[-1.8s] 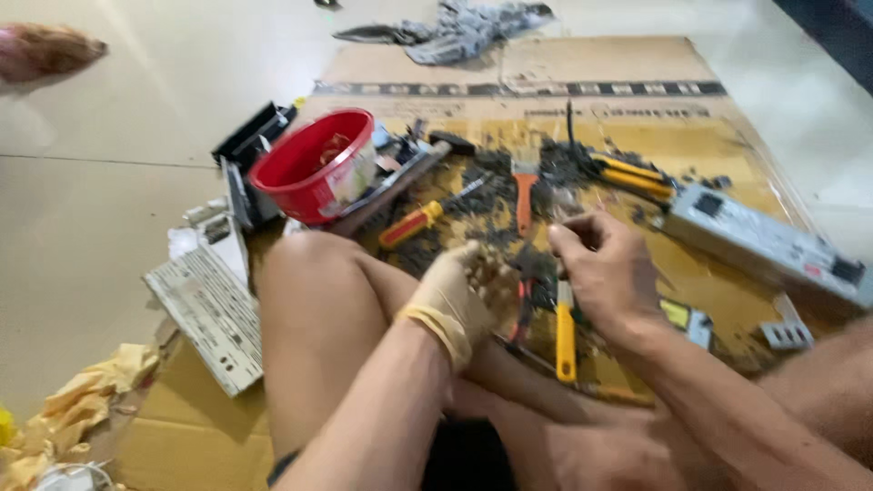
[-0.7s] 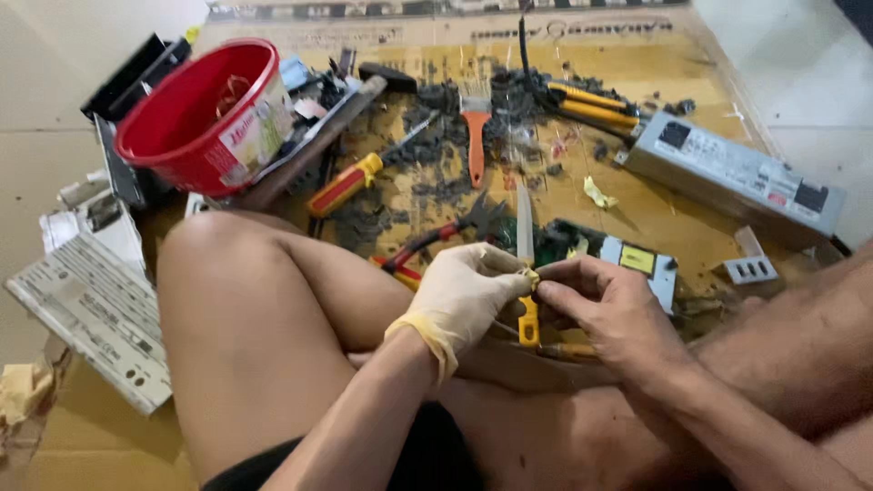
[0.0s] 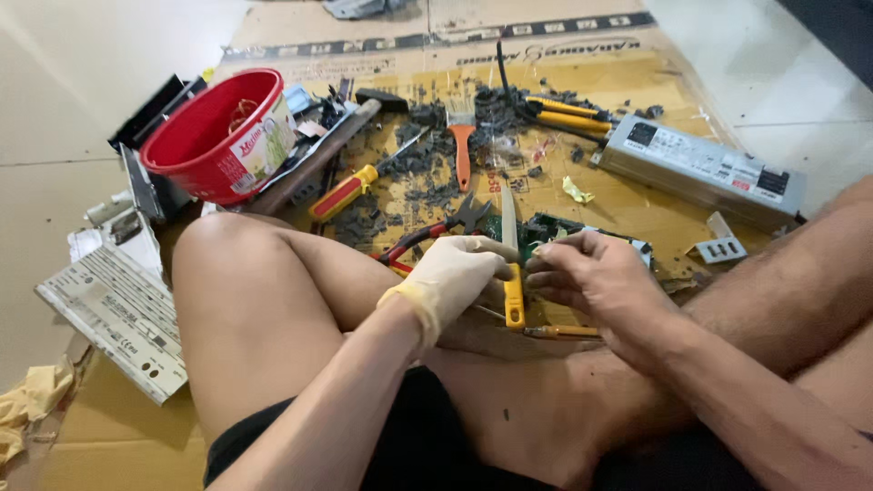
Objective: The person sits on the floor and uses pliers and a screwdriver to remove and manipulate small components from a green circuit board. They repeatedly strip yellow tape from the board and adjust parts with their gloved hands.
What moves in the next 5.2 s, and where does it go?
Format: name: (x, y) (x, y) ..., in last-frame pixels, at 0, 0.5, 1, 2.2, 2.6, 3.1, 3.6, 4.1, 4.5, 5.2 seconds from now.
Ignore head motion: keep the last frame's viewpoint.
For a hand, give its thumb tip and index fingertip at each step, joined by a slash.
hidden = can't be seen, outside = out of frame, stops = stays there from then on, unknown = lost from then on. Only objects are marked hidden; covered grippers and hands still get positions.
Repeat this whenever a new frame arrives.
yellow-handled knife: (510, 248) (476, 220) (544, 248) (545, 242) (555, 238) (539, 234) (548, 229) (532, 230) (535, 230) (567, 228)
small yellow-taped transformer coil: (540, 251) (561, 248) (553, 244) (552, 241) (556, 244) (549, 244) (551, 243) (543, 252) (556, 252) (568, 238)
left hand: (510, 265)/(518, 259) (498, 258)/(486, 252) (550, 260)/(542, 239) (546, 256)/(546, 239) (543, 254)/(544, 233) (531, 246)/(539, 232) (540, 238)/(546, 229) (524, 242)/(531, 234) (530, 240)/(537, 235) (564, 238)/(556, 229)
right hand: (536, 252)/(540, 251) (569, 248)/(571, 240) (547, 251)/(543, 242) (544, 252)/(546, 244) (545, 250)/(546, 244) (543, 247)/(539, 240) (543, 243)/(540, 245) (553, 255)/(547, 244) (567, 253)/(563, 235) (569, 246)/(575, 227)

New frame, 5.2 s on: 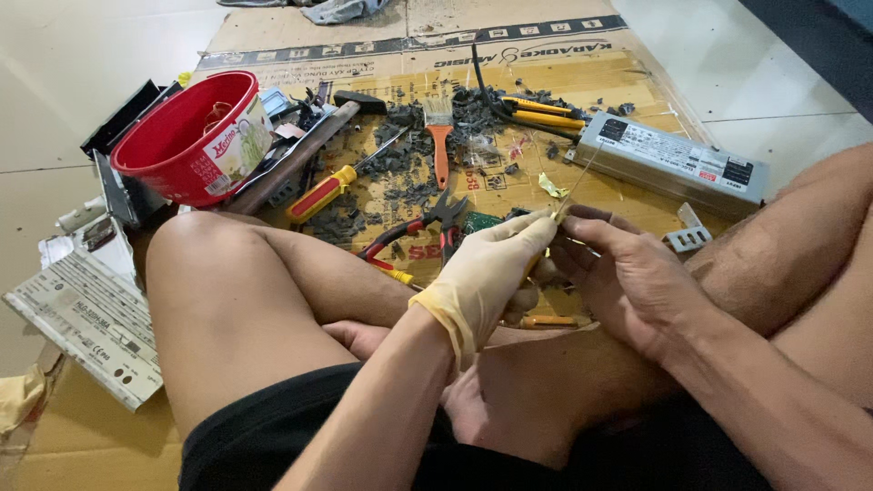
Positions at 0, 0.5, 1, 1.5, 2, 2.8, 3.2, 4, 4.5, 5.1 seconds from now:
yellow-handled knife: (561, 211) (559, 218) (555, 222) (514, 209) (562, 222) (552, 222) (554, 221) (557, 217) (580, 202) (572, 204)
small yellow-taped transformer coil: (562, 218) (564, 228) (561, 222) (564, 221) (566, 223) (555, 226) (560, 227) (562, 221) (571, 217) (582, 212)
left hand: (558, 216)/(551, 211) (550, 226)/(555, 217) (555, 230)/(558, 217) (507, 213)/(507, 216) (551, 232)/(549, 215) (545, 231)/(544, 219) (558, 234)/(554, 226) (561, 230)/(554, 221) (583, 211)/(576, 207) (571, 214)/(580, 206)
right hand: (563, 226)/(569, 207) (560, 226)/(569, 220) (558, 230)/(563, 223) (567, 226)/(566, 208) (567, 223)/(573, 205) (550, 228)/(568, 221) (558, 236)/(572, 231) (566, 209)/(541, 238) (580, 201)/(573, 221) (588, 195)/(585, 212)

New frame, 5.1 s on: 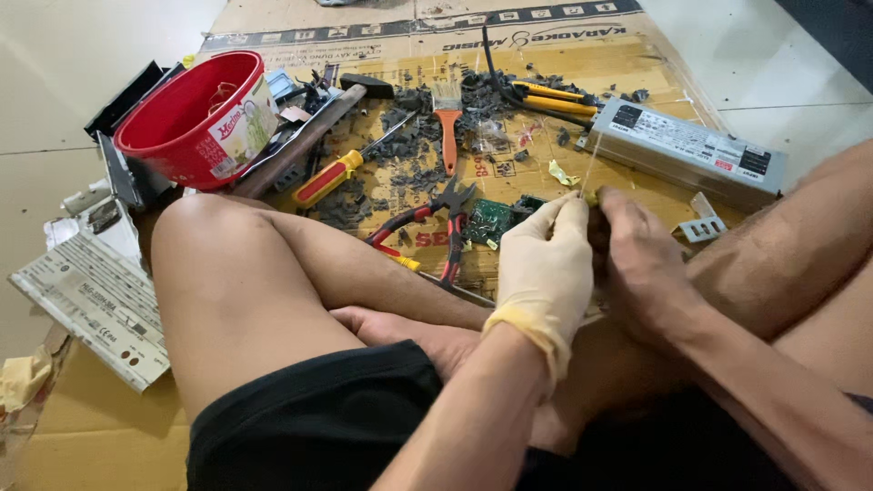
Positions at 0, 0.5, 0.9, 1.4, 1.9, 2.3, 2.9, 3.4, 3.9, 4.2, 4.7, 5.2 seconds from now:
yellow-handled knife: (582, 190) (573, 185) (575, 188) (499, 189) (525, 202) (543, 194) (537, 202) (579, 207) (582, 206) (580, 208) (581, 210) (600, 207)
small yellow-taped transformer coil: (592, 199) (580, 197) (589, 206) (607, 196) (587, 206) (564, 205) (581, 208) (577, 202) (578, 200) (575, 200) (579, 203) (591, 201)
left hand: (582, 200)/(590, 192) (581, 196)/(582, 189) (575, 204)/(585, 202) (499, 197)/(513, 205) (522, 208)/(516, 199) (546, 196)/(548, 193) (531, 215)/(527, 199) (573, 220)/(565, 198) (579, 219)/(574, 191) (576, 221)/(567, 193) (582, 219)/(575, 200) (596, 215)/(581, 198)
right hand: (600, 181)/(595, 199) (590, 181)/(554, 206) (611, 184)/(588, 207) (616, 182)/(594, 201) (599, 201)/(595, 201) (571, 197)/(573, 190) (591, 206)/(585, 190) (590, 195)/(582, 192) (581, 193)/(564, 197) (580, 198)/(562, 199) (583, 193)/(575, 203) (591, 193)/(585, 199)

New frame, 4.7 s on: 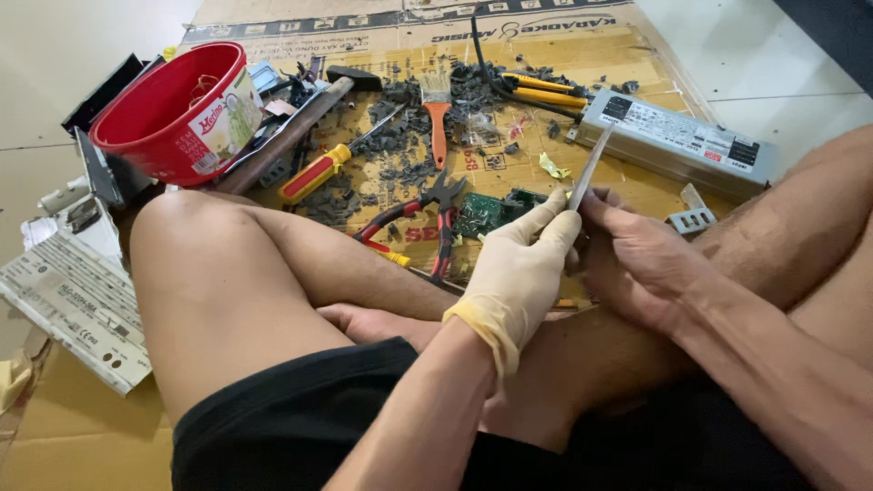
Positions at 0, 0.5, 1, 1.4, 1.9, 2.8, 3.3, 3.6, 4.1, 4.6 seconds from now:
yellow-handled knife: (574, 203) (594, 200) (588, 201) (593, 206) (589, 202) (591, 202) (590, 203) (587, 203) (572, 200) (560, 198)
left hand: (575, 212)/(569, 193) (590, 209)/(574, 191) (584, 211)/(571, 193) (599, 217)/(583, 194) (595, 211)/(581, 197) (593, 212)/(581, 194) (593, 215)/(580, 200) (588, 213)/(581, 197) (571, 211)/(568, 200) (555, 206)/(558, 194)
right hand: (577, 186)/(568, 197) (585, 186)/(579, 192) (589, 187)/(570, 187) (589, 194)/(572, 191) (582, 194)/(568, 195) (585, 188)/(573, 194) (590, 192)/(574, 195) (588, 197)/(579, 200) (589, 175)/(568, 192) (573, 204)/(562, 198)

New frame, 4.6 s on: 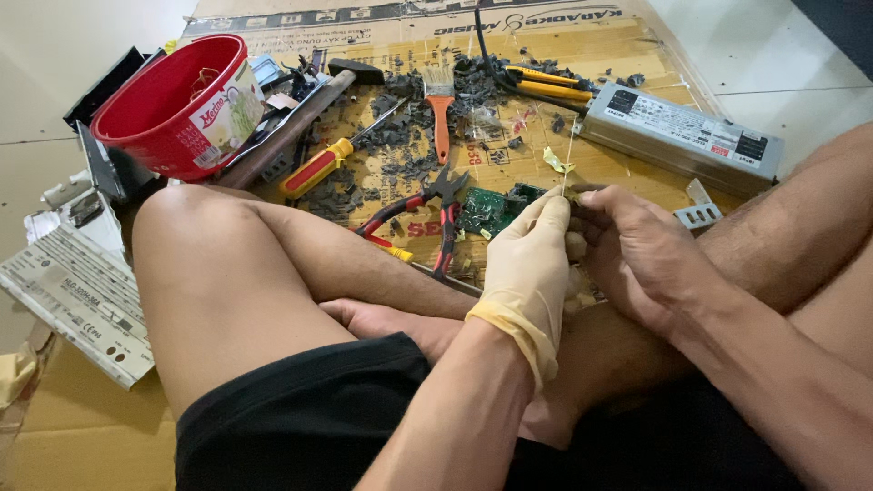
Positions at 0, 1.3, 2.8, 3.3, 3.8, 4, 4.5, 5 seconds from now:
yellow-handled knife: (563, 192) (491, 191) (474, 208) (475, 209) (475, 200) (476, 198) (476, 205) (476, 209)
small yellow-taped transformer coil: (573, 196) (576, 207) (541, 223) (537, 228) (494, 217) (508, 222) (515, 228) (513, 232)
strip of yellow tape: hidden hidden (537, 215) (535, 226) (623, 431) hidden hidden hidden
left hand: (558, 200)/(562, 188) (491, 190)/(506, 186) (544, 227)/(531, 235) (511, 231)/(526, 222) (489, 226)/(496, 208) (503, 223)/(506, 202) (512, 229)/(519, 219) (510, 233)/(515, 230)
right hand: (576, 199)/(565, 193) (589, 194)/(591, 182) (539, 223)/(545, 206) (543, 220)/(551, 211) (576, 203)/(565, 196) (559, 211)/(547, 199) (529, 216)/(524, 228) (558, 197)/(549, 211)

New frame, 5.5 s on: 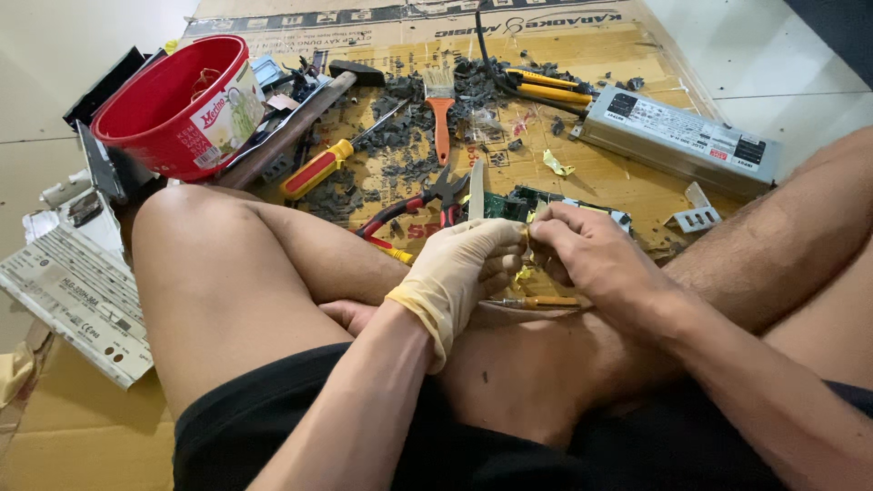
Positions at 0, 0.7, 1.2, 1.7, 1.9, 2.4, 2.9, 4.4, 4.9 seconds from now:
small yellow-taped transformer coil: (525, 233) (530, 244) (514, 236) (523, 248) (527, 245) (522, 231) (526, 247) (502, 230) (528, 249)
thin copper wire: (544, 236) (555, 225) (541, 224) (538, 226) (537, 227) (534, 228) (555, 225) (580, 240) (573, 254)
left hand: (524, 236)/(517, 231) (525, 249)/(522, 242) (514, 243)/(513, 236) (529, 248)/(514, 240) (531, 243)/(516, 242) (522, 220)/(514, 226) (527, 236)/(516, 228) (512, 213)/(510, 223) (535, 245)/(515, 228)
right hand: (528, 227)/(522, 249) (582, 201)/(586, 214) (531, 226)/(533, 229) (533, 240)/(518, 245) (538, 235)/(520, 245) (530, 225)/(522, 246) (565, 210)/(552, 231) (589, 200)/(575, 219) (565, 176)/(548, 210)

